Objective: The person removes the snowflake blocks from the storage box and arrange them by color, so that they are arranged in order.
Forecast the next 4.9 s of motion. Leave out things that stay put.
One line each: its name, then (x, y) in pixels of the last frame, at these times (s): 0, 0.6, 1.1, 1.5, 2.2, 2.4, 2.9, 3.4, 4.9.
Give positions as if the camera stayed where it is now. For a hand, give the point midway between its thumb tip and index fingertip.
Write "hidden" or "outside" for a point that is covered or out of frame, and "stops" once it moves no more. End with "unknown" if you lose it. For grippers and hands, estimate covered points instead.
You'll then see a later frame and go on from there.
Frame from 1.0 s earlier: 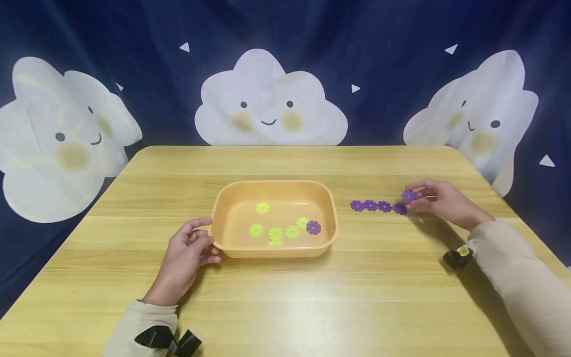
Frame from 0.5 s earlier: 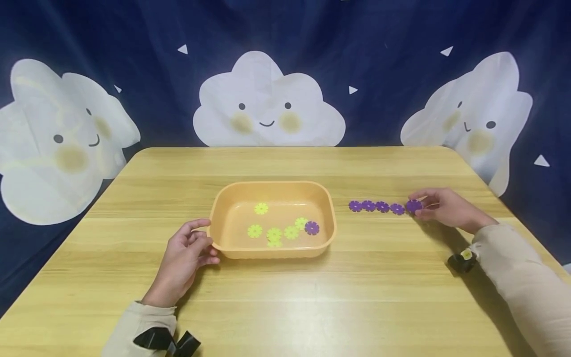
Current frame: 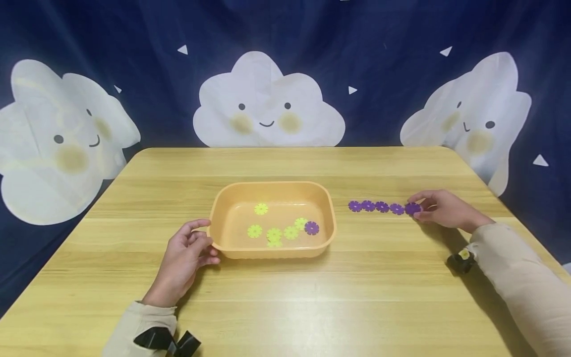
purple snowflake block: (311, 228) (311, 228) (311, 228) (311, 228) (311, 228) (311, 228) (311, 228) (311, 228) (285, 218)
right hand: (411, 212) (410, 214) (398, 198) (378, 191) (352, 179) (344, 178) (318, 183) (288, 199) (263, 189)

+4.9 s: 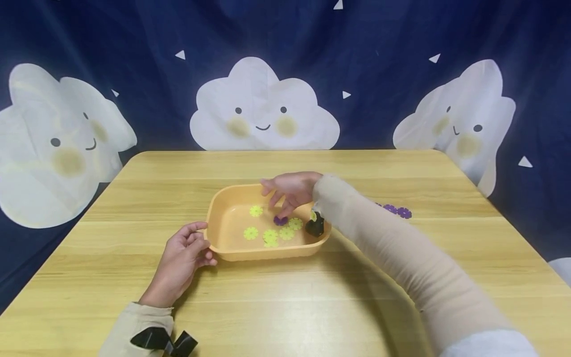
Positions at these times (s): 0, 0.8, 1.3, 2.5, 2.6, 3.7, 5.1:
purple snowflake block: (281, 219) (276, 222) (275, 222) (277, 204) (278, 202) (335, 184) (388, 194)
right hand: (260, 190) (269, 218) (274, 226) (274, 208) (275, 206) (333, 188) (387, 196)

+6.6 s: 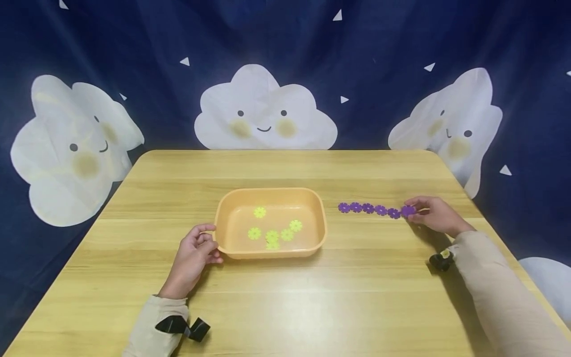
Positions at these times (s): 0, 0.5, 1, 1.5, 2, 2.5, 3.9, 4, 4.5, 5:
right hand: (407, 213) (405, 216) (404, 218) (401, 212) (379, 199) (350, 195) (300, 188) (297, 187) (280, 196) (263, 204)

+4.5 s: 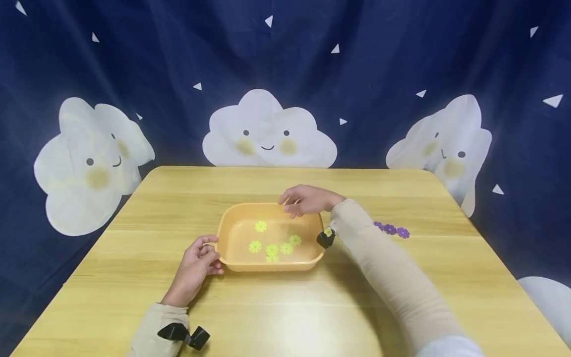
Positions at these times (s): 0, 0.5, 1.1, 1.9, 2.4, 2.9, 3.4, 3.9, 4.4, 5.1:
yellow snowflake block: (260, 226) (260, 226) (260, 226) (262, 237) (262, 238) (261, 232) (262, 218) (281, 206) (309, 200) (329, 207)
right hand: (280, 208) (265, 216) (257, 229) (260, 241) (261, 241) (258, 235) (257, 221) (278, 208) (307, 203) (328, 209)

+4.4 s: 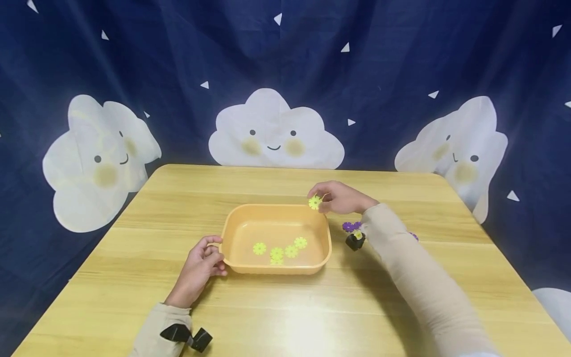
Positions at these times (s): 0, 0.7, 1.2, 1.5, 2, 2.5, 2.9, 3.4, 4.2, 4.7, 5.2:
yellow snowflake block: (315, 202) (336, 209) (345, 218) (347, 223) (350, 230) (350, 239) (350, 242) stops
right hand: (313, 205) (334, 211) (343, 221) (345, 227) (347, 233) (347, 242) (348, 246) (349, 248) (340, 230) (325, 214) (307, 207)

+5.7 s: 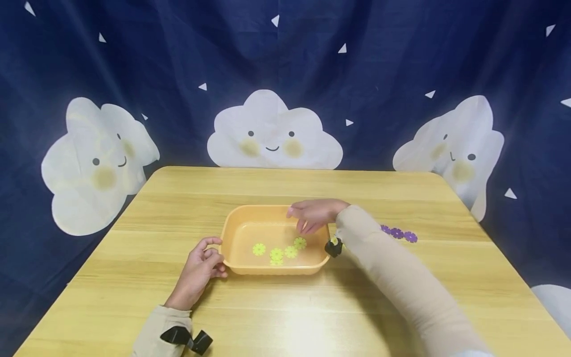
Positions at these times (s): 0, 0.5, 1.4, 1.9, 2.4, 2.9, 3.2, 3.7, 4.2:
yellow snowflake block: (300, 243) (291, 240) (281, 238) (281, 239) (282, 240) (282, 230) (282, 222) (280, 211) (285, 204)
right hand: (286, 214) (273, 217) (282, 239) (284, 241) (286, 240) (279, 235) (277, 228) (276, 218) (281, 209)

